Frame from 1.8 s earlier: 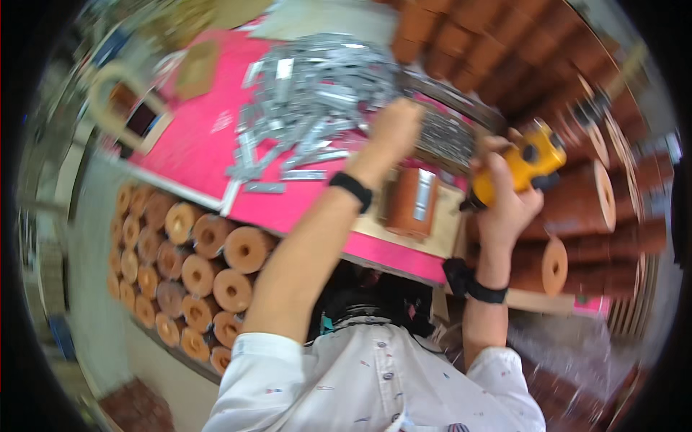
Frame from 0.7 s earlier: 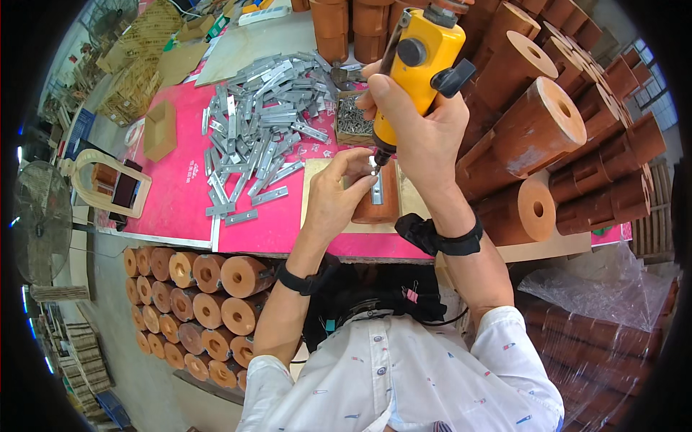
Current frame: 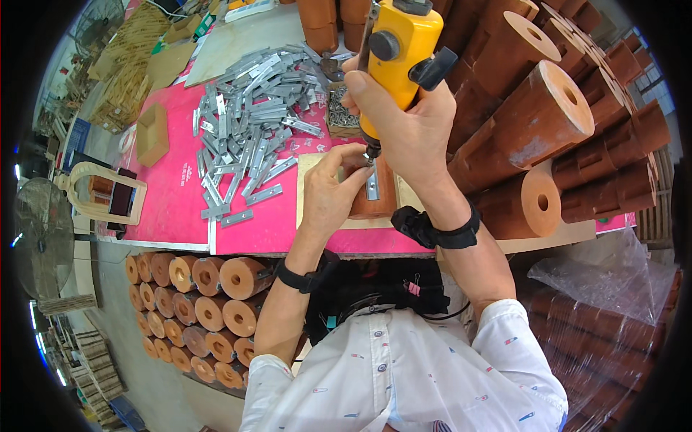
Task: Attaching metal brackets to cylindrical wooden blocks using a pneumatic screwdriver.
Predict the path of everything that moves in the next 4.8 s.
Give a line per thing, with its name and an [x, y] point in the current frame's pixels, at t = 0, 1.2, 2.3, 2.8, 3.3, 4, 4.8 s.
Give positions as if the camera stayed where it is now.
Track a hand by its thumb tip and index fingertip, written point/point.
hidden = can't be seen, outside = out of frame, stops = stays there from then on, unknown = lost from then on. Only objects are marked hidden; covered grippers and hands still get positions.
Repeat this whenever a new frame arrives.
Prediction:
yellow pneumatic screwdriver: [397, 59] [377, 56] [396, 65] [401, 70] [409, 60] [464, 74] [444, 74]
left hand: [368, 172]/[363, 149] [362, 158]/[359, 144] [388, 203]/[357, 138] [388, 206]/[357, 138] [343, 128]/[341, 117] [367, 80]/[363, 76] [367, 181]/[373, 169]
right hand: [345, 82]/[367, 65] [329, 89]/[362, 56] [342, 95]/[365, 68] [355, 92]/[364, 81] [357, 75]/[372, 61] [436, 64]/[438, 46] [400, 83]/[402, 60]

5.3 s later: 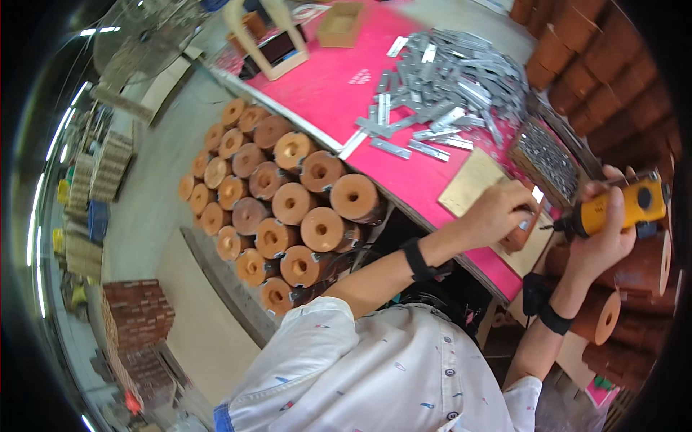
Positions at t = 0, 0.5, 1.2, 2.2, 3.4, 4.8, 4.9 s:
yellow pneumatic screwdriver: [616, 208] [617, 205] [618, 179] [604, 169] [598, 174] [596, 180] [599, 183]
left hand: [528, 216]/[531, 209] [528, 214]/[530, 206] [510, 210]/[523, 194] [511, 206]/[520, 191] [509, 245]/[526, 183] [504, 246]/[523, 173] [505, 247]/[525, 173]
right hand: [614, 188]/[621, 169] [615, 184]/[625, 165] [586, 161]/[597, 154] [578, 152]/[593, 151] [561, 161]/[589, 153] [553, 168]/[577, 157] [553, 171]/[577, 158]

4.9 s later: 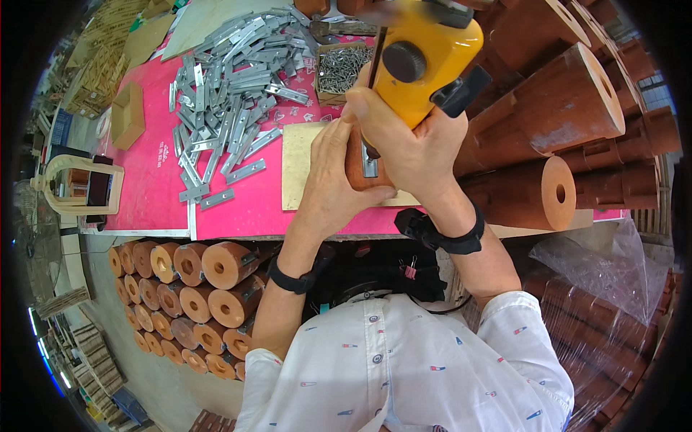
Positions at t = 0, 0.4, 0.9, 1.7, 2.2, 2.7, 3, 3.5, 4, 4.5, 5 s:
yellow pneumatic screwdriver: [422, 65] [395, 68] [468, 70] [454, 73] [444, 72] [451, 77] [444, 75] [459, 65] [453, 59] [445, 55] [461, 44]
flat silver metal bracket: [264, 139] [264, 139] [264, 139] [264, 139] [264, 139] [278, 131] [287, 125] [303, 117] [361, 115] [366, 150] [366, 150]
left hand: [387, 195]/[352, 111] [387, 193]/[351, 111] [377, 196]/[365, 115] [357, 197]/[342, 112] [359, 203]/[346, 114] [326, 168]/[313, 103] [262, 135]/[264, 123] [296, 101]/[287, 92] [363, 96]/[358, 87] [363, 125]/[352, 98] [342, 75]/[346, 73]
right hand: [340, 110]/[364, 64] [328, 108]/[353, 69] [409, 88]/[437, 54] [400, 95]/[428, 59] [387, 97]/[417, 58] [395, 94]/[419, 59] [388, 97]/[415, 56] [400, 82]/[425, 49] [398, 76]/[421, 49] [386, 73]/[412, 47] [407, 57]/[428, 34]

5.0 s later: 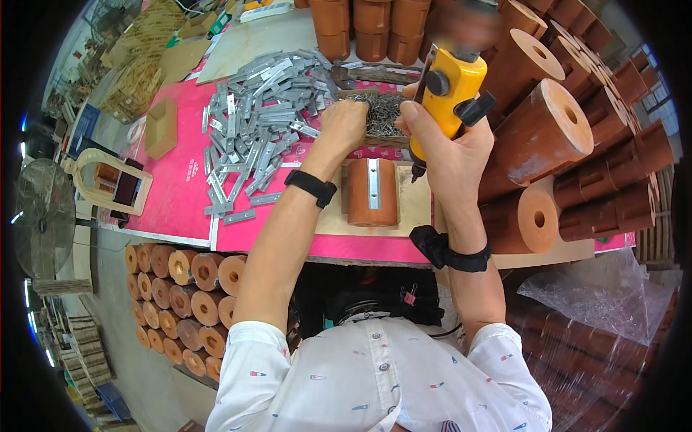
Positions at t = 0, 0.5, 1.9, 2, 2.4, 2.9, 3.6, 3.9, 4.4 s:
yellow pneumatic screwdriver: [447, 95] hidden [409, 72] [410, 73] [404, 73] [382, 70] [384, 77] [397, 87] [409, 87]
left hand: [358, 118]/[362, 116] [365, 109]/[362, 104] [367, 185]/[362, 155] [367, 185]/[362, 155] [368, 177]/[365, 151] [367, 168]/[364, 148] [385, 200]/[365, 147] [389, 204]/[363, 151] [386, 197]/[374, 163]

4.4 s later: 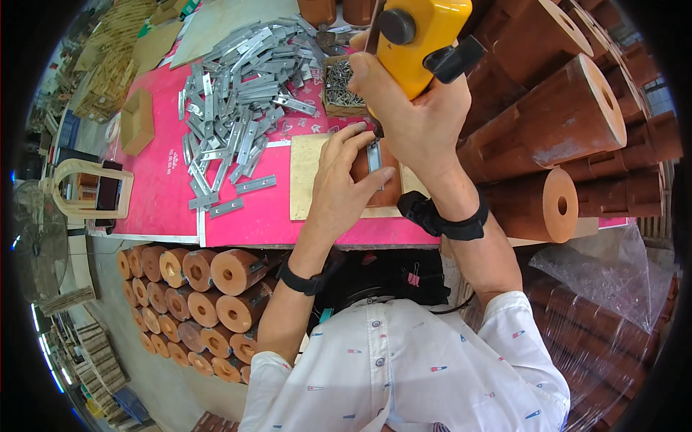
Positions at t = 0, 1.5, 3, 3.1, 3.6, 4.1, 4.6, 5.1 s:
yellow pneumatic screwdriver: [417, 49] [420, 48] [476, 56] [472, 57] [462, 54] [469, 53] [459, 54] [435, 61]
right hand: [352, 69]/[378, 39] [355, 66]/[371, 47] [420, 60]/[441, 37] [412, 65]/[441, 42] [404, 64]/[435, 46] [403, 64]/[434, 41] [374, 81]/[407, 45] [354, 93]/[390, 58]

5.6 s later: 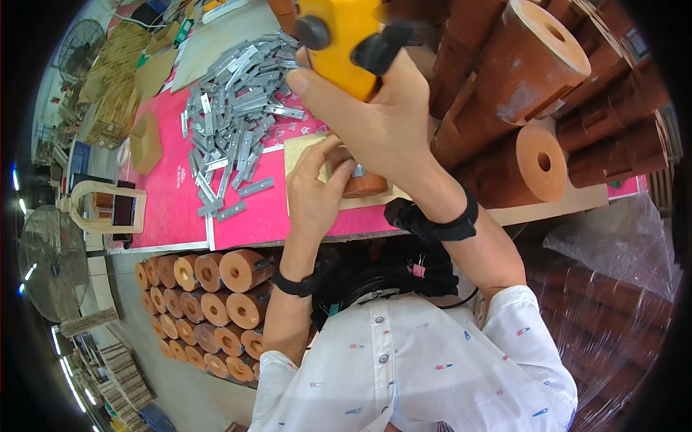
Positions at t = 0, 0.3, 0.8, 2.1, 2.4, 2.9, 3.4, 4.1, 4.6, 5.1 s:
yellow pneumatic screwdriver: [342, 45] [325, 51] [330, 59] [380, 55] [400, 53] [388, 57] [369, 60] stops
left hand: [347, 165]/[341, 139] [343, 165]/[337, 145] [348, 166]/[340, 149] [384, 194]/[343, 134] [379, 185]/[356, 138] [358, 167]/[357, 159] stops
right hand: [287, 87]/[320, 54] [284, 96]/[314, 53] [288, 108]/[318, 59] [309, 97]/[317, 65] [343, 74]/[343, 62] [337, 82]/[338, 60] [321, 90]/[325, 68] [313, 92]/[320, 67] [307, 98]/[326, 69] [316, 94]/[321, 69]

